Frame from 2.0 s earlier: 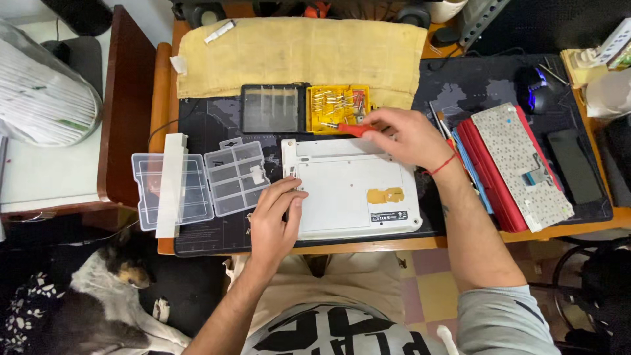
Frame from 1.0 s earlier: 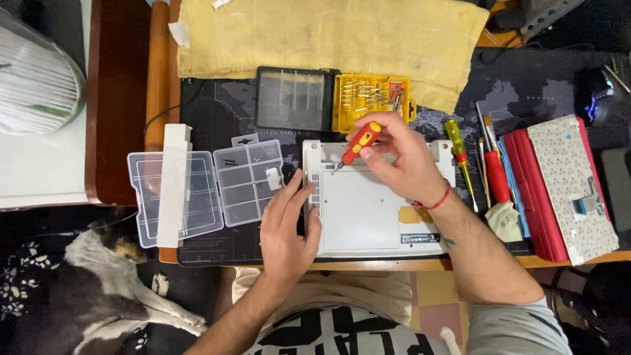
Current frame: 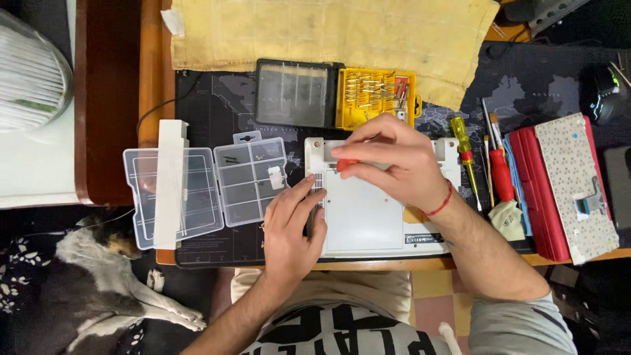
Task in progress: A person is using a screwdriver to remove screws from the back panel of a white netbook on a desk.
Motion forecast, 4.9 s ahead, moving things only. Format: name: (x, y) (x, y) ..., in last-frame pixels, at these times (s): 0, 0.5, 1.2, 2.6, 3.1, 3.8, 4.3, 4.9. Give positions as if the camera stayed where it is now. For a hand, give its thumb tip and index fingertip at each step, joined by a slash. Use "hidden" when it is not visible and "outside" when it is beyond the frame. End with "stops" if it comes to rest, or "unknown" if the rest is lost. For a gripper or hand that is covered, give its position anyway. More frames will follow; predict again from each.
left hand: (320, 210)/(325, 194) (319, 209)/(324, 193) (319, 209)/(324, 194) (335, 241)/(345, 235) (336, 238)/(343, 239) stops
right hand: (341, 170)/(337, 152) (345, 172)/(336, 160) (343, 184)/(340, 165) (346, 176)/(347, 162) (347, 168)/(344, 156) (346, 182)/(347, 164) (348, 170)/(348, 159) (358, 163)/(336, 157)

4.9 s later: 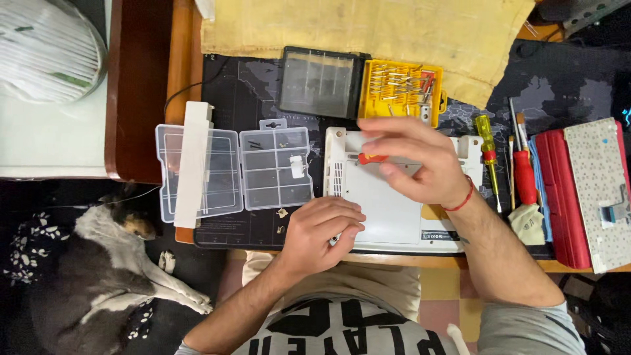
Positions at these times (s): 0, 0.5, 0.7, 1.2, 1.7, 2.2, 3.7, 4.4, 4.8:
right hand: (384, 153)/(363, 145) (366, 167)/(367, 140) (375, 150)/(362, 138) (376, 159)/(365, 143) (370, 163)/(368, 143) (377, 156)/(365, 136) (384, 149)/(371, 124) (367, 174)/(364, 157) (377, 170)/(371, 148)

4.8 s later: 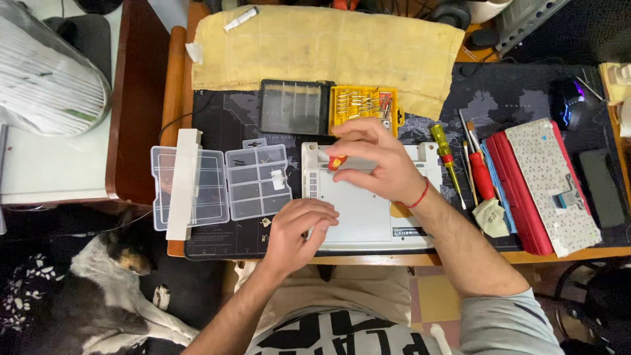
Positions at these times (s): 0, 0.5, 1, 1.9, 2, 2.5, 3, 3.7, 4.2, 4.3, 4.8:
red and yellow screwdriver: (336, 162) (340, 163) (357, 145) (357, 139) (357, 137) (365, 137) (366, 136) (384, 123) (394, 151) stops
left hand: (326, 218)/(334, 228) (306, 179)/(310, 161) (324, 173)/(327, 171) (221, 182)/(219, 178) (218, 186)/(221, 183) (229, 193)/(239, 186) (217, 183)/(217, 177) (326, 223)/(329, 204) (340, 216)/(346, 203) (337, 215)/(346, 205) (337, 213)/(348, 208)
right hand: (338, 169)/(330, 149) (342, 163)/(340, 156) (359, 143)/(354, 128) (364, 137)/(363, 124) (365, 132)/(366, 122) (374, 131)/(377, 123) (374, 131)/(378, 123) (394, 120)/(393, 92) (393, 163)/(401, 135) stops

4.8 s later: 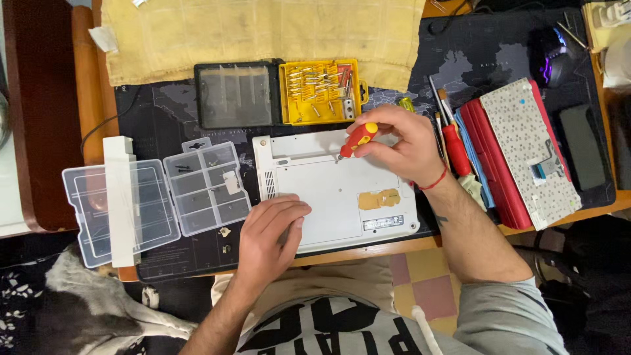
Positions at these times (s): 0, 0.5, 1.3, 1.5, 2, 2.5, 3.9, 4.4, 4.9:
red and yellow screwdriver: (357, 139) (347, 154) (347, 155) (349, 159) (351, 162) (350, 159) (351, 160) (357, 152) (351, 157)
right hand: (353, 151)/(358, 120) (348, 154)/(336, 140) (338, 163)/(338, 146) (355, 150)/(333, 148) (338, 177)/(335, 151) (344, 158)/(340, 150) (349, 158)/(340, 151) (366, 137)/(342, 132) (346, 156)/(339, 143)

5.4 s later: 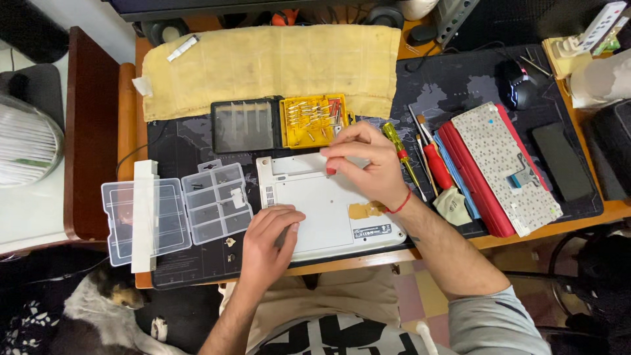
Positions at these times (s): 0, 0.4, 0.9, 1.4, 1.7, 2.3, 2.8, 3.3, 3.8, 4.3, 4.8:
red and yellow screwdriver: (331, 168) (332, 160) (332, 157) (334, 157) (333, 158) (337, 157) (353, 148) (351, 148) (353, 147) (367, 138) (346, 158)
left hand: (295, 223)/(305, 218) (294, 222)/(304, 218) (308, 186)/(316, 178) (320, 176)/(321, 170) (321, 176)/(323, 172) (320, 174)/(324, 173) (320, 177)/(324, 175) (294, 184)/(292, 181) (193, 213)/(192, 201) (191, 211)/(194, 199) (308, 222)/(309, 211)
right hand: (325, 160)/(325, 153) (323, 165)/(320, 147) (330, 158)/(319, 144) (338, 158)/(320, 136) (340, 159)/(321, 140) (335, 162)/(324, 149) (360, 146)/(343, 135) (359, 145)/(349, 131) (358, 139)/(357, 133) (371, 136)/(379, 108) (348, 156)/(350, 132)

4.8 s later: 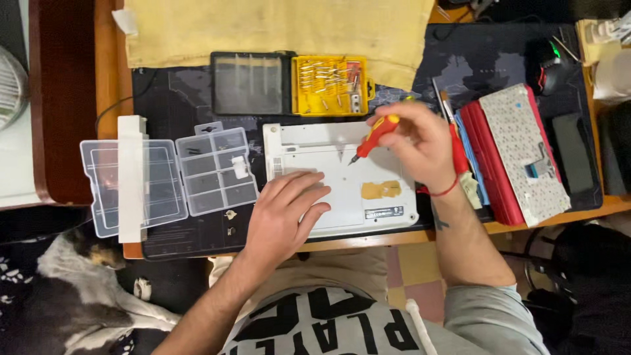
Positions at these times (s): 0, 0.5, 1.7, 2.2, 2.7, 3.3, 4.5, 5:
red and yellow screwdriver: (376, 136) (369, 160) (363, 172) (360, 170) (359, 177) (362, 176) (362, 177) (360, 182)
right hand: (379, 134)/(383, 106) (368, 164)/(369, 138) (358, 175)/(351, 155) (357, 171)/(352, 153) (350, 182)/(348, 168) (354, 177)/(351, 165) (353, 180)/(349, 165) (352, 173)/(352, 168)

